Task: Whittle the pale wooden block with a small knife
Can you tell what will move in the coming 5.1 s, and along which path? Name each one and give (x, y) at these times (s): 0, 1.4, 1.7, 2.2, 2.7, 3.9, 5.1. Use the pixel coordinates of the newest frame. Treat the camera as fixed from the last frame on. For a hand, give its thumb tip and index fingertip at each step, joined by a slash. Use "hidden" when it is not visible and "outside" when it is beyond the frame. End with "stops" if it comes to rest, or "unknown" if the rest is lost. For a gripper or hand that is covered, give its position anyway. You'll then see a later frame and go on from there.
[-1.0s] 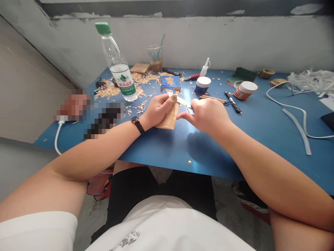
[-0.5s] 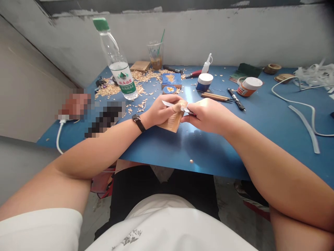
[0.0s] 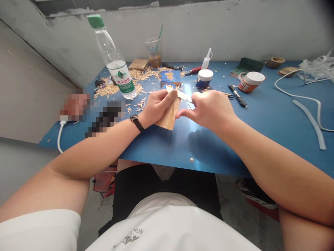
pale wooden block: (169, 115) (172, 120) (172, 119) (171, 117) (173, 120) (174, 117) (173, 121)
small whittling knife: (188, 98) (182, 110) (182, 108) (187, 103) (183, 109) (184, 106) (185, 110)
left hand: (176, 91)/(172, 104) (182, 109)/(181, 105) (183, 106)/(178, 106) (177, 94)/(175, 105) (177, 106)/(183, 106) (182, 102)/(176, 104) (185, 106)/(180, 108)
right hand: (175, 112)/(194, 109) (178, 117)/(190, 120) (179, 113)/(191, 116) (176, 112)/(195, 112) (178, 117)/(189, 119) (181, 114)/(193, 114) (177, 116)/(192, 117)

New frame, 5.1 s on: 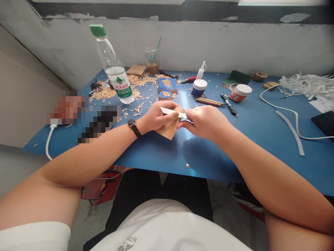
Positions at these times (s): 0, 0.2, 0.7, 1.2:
small whittling knife: (182, 116) (182, 114) (186, 110) (178, 117)
left hand: (182, 113)/(177, 114) (182, 110)/(176, 113) (178, 101)/(169, 113) (179, 114)/(174, 118)
right hand: (174, 122)/(188, 123) (173, 120)/(190, 120) (170, 119)/(193, 121) (171, 124)/(182, 127)

